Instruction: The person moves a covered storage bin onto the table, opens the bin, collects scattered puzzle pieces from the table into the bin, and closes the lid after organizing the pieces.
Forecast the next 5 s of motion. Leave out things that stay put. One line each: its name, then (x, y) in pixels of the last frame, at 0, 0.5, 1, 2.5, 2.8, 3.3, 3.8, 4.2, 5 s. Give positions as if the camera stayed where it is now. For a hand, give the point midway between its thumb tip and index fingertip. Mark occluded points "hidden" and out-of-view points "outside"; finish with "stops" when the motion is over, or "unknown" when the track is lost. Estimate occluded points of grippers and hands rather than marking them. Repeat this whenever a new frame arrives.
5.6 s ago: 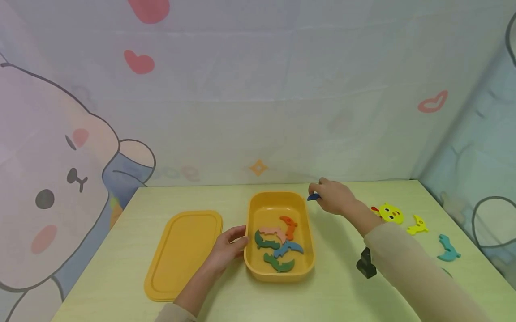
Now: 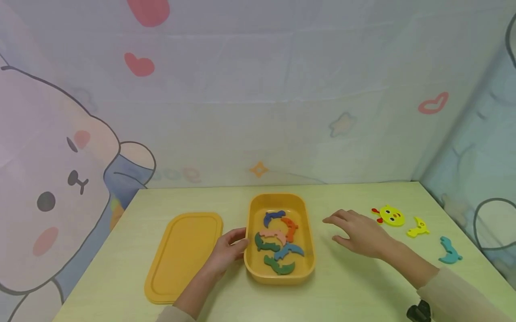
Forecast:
green puzzle piece: hidden (442, 274) hidden (428, 277) (427, 278) (423, 273) (421, 272) (419, 271) (416, 268)
right hand: (323, 226) (338, 237) (355, 244) (397, 268) (400, 269) (402, 266) stops

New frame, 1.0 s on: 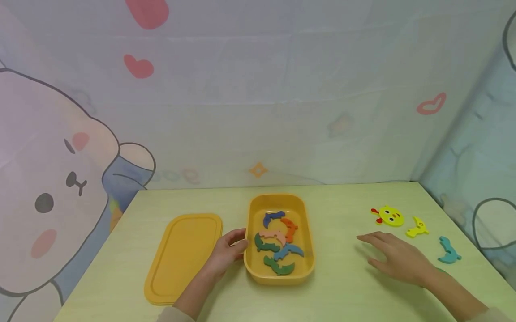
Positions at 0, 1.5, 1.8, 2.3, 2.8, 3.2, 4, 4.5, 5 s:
green puzzle piece: hidden (427, 277) (427, 278) (423, 273) (420, 272) (419, 271) (415, 268) (409, 254) (398, 239)
right hand: (355, 244) (397, 268) (400, 269) (402, 266) (402, 267) (404, 266) (402, 263) (399, 251) (388, 238)

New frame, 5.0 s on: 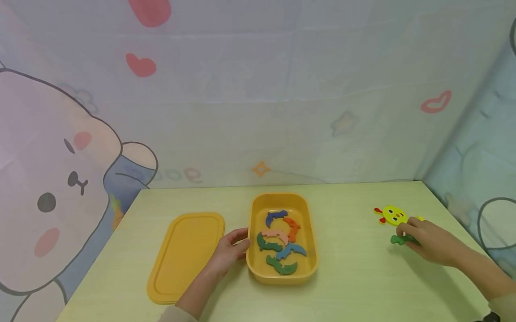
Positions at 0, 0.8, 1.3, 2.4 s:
green puzzle piece: (402, 239) (380, 218) (358, 210) (317, 211)
right hand: (392, 238) (371, 218) (350, 211) (312, 212)

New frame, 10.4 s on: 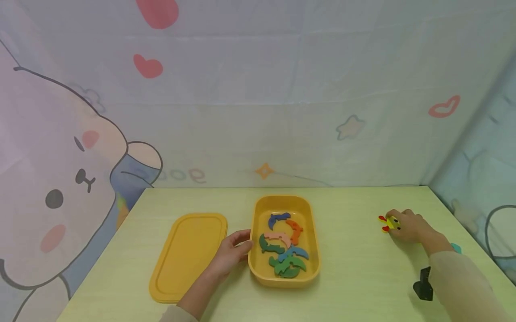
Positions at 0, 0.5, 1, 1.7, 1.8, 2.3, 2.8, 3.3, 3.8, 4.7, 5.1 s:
round yellow face puzzle piece with red antennae: (394, 224) (394, 225) (389, 227) (373, 227) (370, 226) (356, 218) (342, 211) (328, 206) (312, 206) (297, 210) (293, 212)
right hand: (379, 221) (378, 224) (373, 226) (358, 224) (355, 223) (344, 215) (332, 208) (318, 205) (302, 206) (287, 209) (284, 211)

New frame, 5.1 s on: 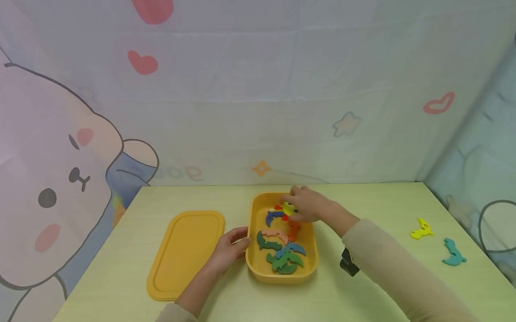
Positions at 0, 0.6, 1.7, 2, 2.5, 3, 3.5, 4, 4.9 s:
round yellow face puzzle piece with red antennae: (290, 209) (281, 213) (280, 223) stops
right hand: (281, 209) (275, 211) (269, 213) (268, 212) (272, 207) (285, 203) (301, 200) (314, 204) (350, 201)

